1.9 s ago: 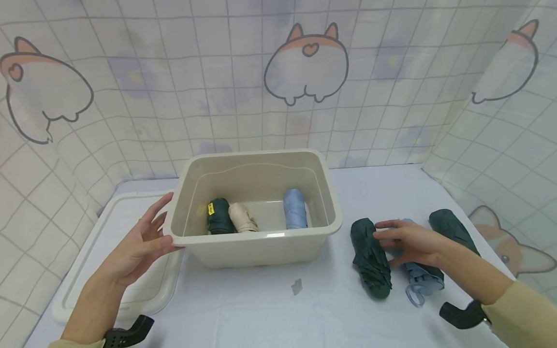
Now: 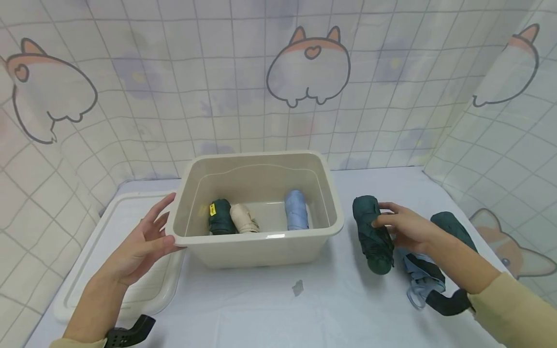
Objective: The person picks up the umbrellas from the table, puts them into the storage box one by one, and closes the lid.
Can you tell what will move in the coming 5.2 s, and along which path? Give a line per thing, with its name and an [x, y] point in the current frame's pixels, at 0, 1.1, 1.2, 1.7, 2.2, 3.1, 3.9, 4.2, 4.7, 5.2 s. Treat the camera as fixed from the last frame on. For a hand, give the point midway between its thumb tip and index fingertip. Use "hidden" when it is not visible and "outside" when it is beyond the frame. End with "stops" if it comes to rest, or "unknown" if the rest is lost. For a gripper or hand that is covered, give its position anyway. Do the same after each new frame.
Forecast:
loosely wrapped dark green umbrella: [372, 234] [359, 170] [353, 166] [321, 155] [289, 164] [242, 189] [218, 213] stops
right hand: [370, 212] [359, 149] [353, 147] [319, 140] [285, 148] [244, 170] [247, 171] [259, 167] [286, 159] [317, 163]

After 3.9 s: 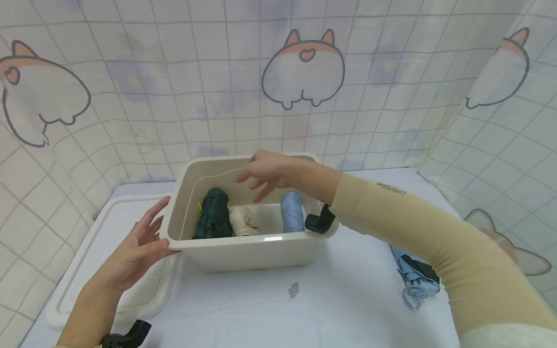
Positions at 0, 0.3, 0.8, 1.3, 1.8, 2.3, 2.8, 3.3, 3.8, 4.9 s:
right hand: [242, 173] [254, 169] [281, 161] [312, 165] [343, 169] [374, 186] [402, 202] [409, 216] [410, 225] [403, 236]

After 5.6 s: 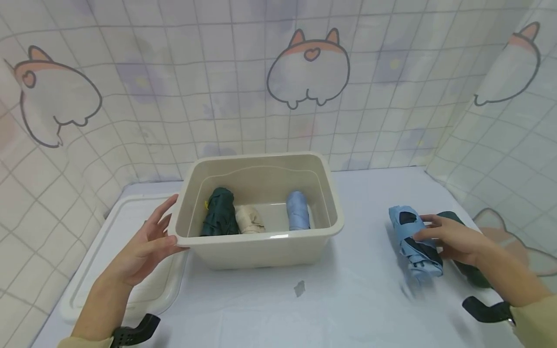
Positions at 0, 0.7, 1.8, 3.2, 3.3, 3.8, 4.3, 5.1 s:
light blue umbrella with black patches: [415, 242] [404, 211] [364, 172] [271, 172] [269, 172] [257, 183] [257, 186] [275, 217]
right hand: [410, 225] [403, 194] [362, 155] [268, 160] [264, 163] [254, 171] [254, 174] [259, 169]

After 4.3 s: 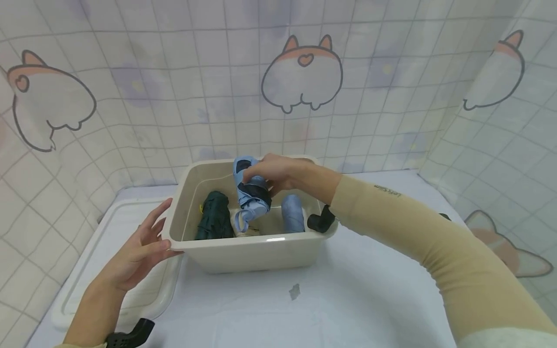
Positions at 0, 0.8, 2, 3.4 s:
light blue umbrella with black patches: [252, 189] [270, 220] stops
right hand: [249, 177] [254, 172] [331, 166] [434, 203]

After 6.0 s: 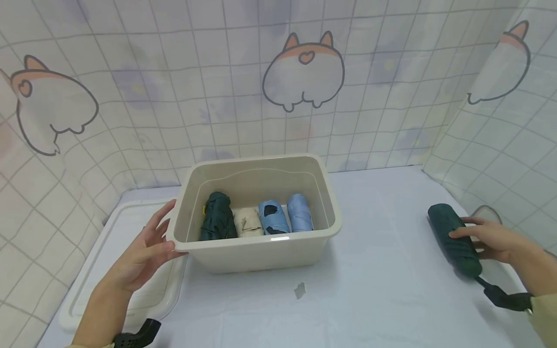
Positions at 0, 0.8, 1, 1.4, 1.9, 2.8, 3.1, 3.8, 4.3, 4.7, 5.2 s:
tightly rolled dark green umbrella with strap: [454, 241] [421, 215] [411, 208] [401, 197] [390, 186] [365, 166] [351, 161] [304, 158] [271, 171] [260, 183] [255, 189]
right hand: [449, 223] [417, 200] [408, 194] [397, 184] [386, 173] [362, 153] [347, 148] [303, 146] [268, 161] [257, 174] [254, 176]

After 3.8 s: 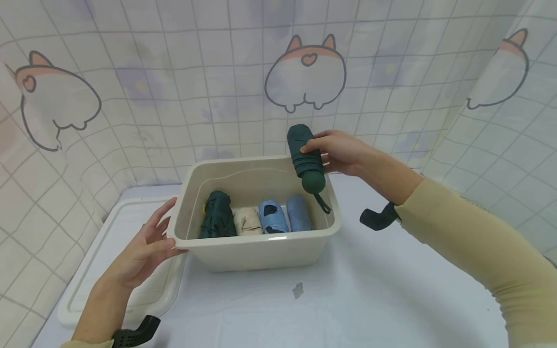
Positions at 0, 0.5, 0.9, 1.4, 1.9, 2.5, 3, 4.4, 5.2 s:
tightly rolled dark green umbrella with strap: [305, 159] [272, 171] [261, 183] [256, 188] [250, 196] [240, 215] stops
right hand: [304, 147] [269, 161] [258, 174] [254, 176] [249, 184] [256, 181] [273, 178] [340, 191] [331, 206]

